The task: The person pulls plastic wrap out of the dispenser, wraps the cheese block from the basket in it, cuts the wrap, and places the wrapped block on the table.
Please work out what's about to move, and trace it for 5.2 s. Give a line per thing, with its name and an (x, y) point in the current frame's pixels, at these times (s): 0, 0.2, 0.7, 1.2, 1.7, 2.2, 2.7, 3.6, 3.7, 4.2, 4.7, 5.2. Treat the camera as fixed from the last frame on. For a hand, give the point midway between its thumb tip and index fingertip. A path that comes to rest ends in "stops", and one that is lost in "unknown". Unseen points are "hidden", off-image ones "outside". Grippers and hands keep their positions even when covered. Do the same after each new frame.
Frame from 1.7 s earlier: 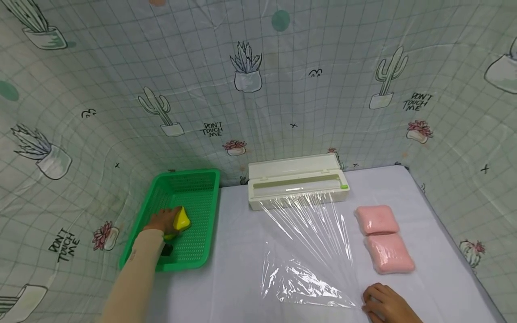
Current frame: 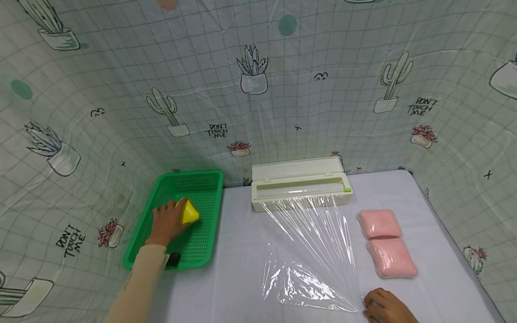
yellow cheese block: (186, 213) (188, 211) (201, 205) (222, 209) (248, 217) (280, 238) (303, 255) (317, 271) (316, 271) (313, 269) (309, 265) (309, 265)
left hand: (190, 211) (191, 208) (205, 204) (227, 209) (252, 216) (285, 236) (307, 253) (322, 268) (322, 269) (319, 267) (281, 298) (275, 293)
right hand: (363, 311) (365, 316) (366, 314) (363, 310) (363, 310) (368, 313) (367, 313) (367, 314) (368, 314) (365, 312) (359, 307) (362, 300)

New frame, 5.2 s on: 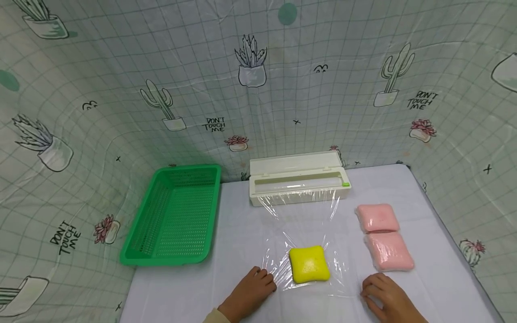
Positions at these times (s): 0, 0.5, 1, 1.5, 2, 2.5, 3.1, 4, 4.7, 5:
yellow cheese block: (309, 265) (309, 265) (309, 265) (309, 265) (309, 265) (309, 265) (307, 256) (307, 243) (304, 231) (303, 225)
clear plastic wrap sheet: (309, 249) (308, 243) (306, 243) (305, 243) (305, 243) (306, 242) (306, 241) (303, 229) (303, 225) (302, 222)
left hand: (273, 287) (272, 267) (271, 262) (290, 270) (291, 267) (294, 270) (300, 265) (299, 245) (296, 222) (297, 219)
right hand: (360, 294) (357, 264) (353, 260) (328, 268) (326, 265) (328, 268) (316, 263) (317, 246) (311, 219) (310, 213)

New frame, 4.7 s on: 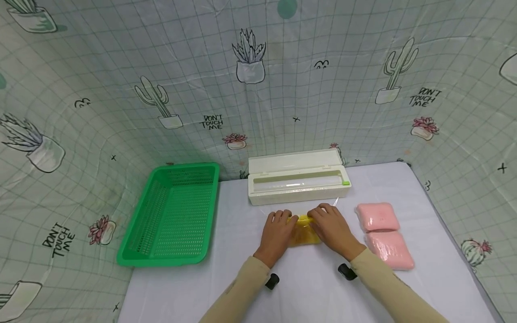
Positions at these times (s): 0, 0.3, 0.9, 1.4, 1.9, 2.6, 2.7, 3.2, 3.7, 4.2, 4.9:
yellow cheese block: (304, 231) (302, 225) (300, 219) stops
clear plastic wrap sheet: (302, 224) (302, 222) (301, 217) stops
left hand: (295, 221) (296, 219) (295, 221) (294, 218) (299, 219) (313, 205) (314, 204) (319, 203) (320, 202) (330, 194) (343, 188)
right hand: (311, 219) (310, 212) (305, 222) (304, 217) (309, 212) (346, 187) stops

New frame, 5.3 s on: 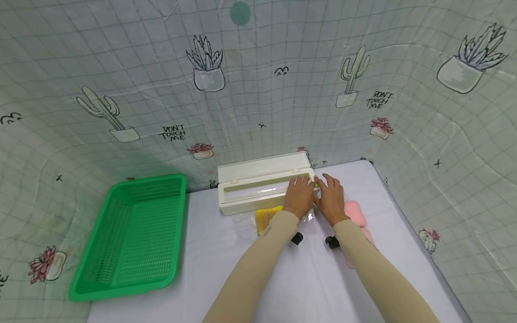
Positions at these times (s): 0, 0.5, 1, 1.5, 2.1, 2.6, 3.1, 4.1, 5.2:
green sliding cutter tab: (316, 188) (316, 188) (314, 188) (311, 188) (306, 188) (288, 190) (278, 192) (272, 193) (266, 193)
left hand: (313, 188) (313, 185) (310, 187) (307, 188) (302, 187) (286, 189) (275, 192) (266, 193) (261, 194)

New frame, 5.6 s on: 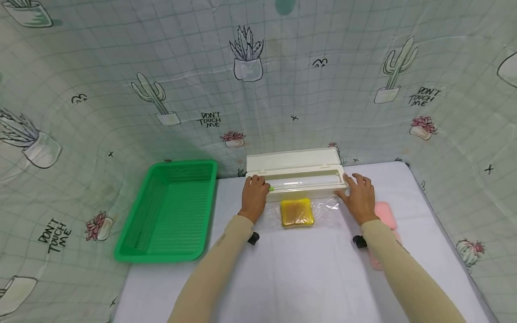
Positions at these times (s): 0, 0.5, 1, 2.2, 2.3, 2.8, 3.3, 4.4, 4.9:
green sliding cutter tab: (271, 188) (262, 190) (255, 190) stops
left hand: (270, 189) (262, 189) (254, 189) (257, 198) (259, 198) (260, 200) (261, 209) (255, 211) (255, 215)
right hand: (341, 182) (341, 182) (341, 183) (341, 183) (340, 184) (335, 196) (334, 203) (339, 205) (338, 210)

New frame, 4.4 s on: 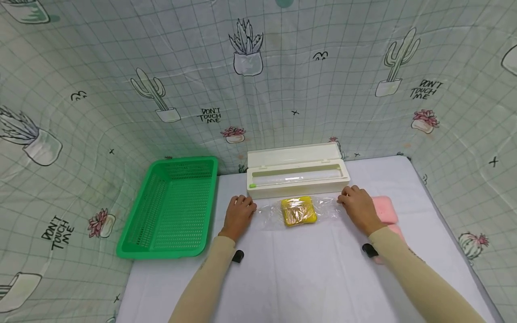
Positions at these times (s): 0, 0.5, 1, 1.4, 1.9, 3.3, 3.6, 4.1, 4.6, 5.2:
left hand: (257, 207) (257, 211) (292, 204) (295, 210) (295, 211) (300, 234) (297, 224) (298, 217) (296, 216) (287, 201)
right hand: (341, 201) (340, 206) (305, 205) (303, 211) (305, 218) (314, 227) (312, 224) (307, 219) (306, 219) (303, 196)

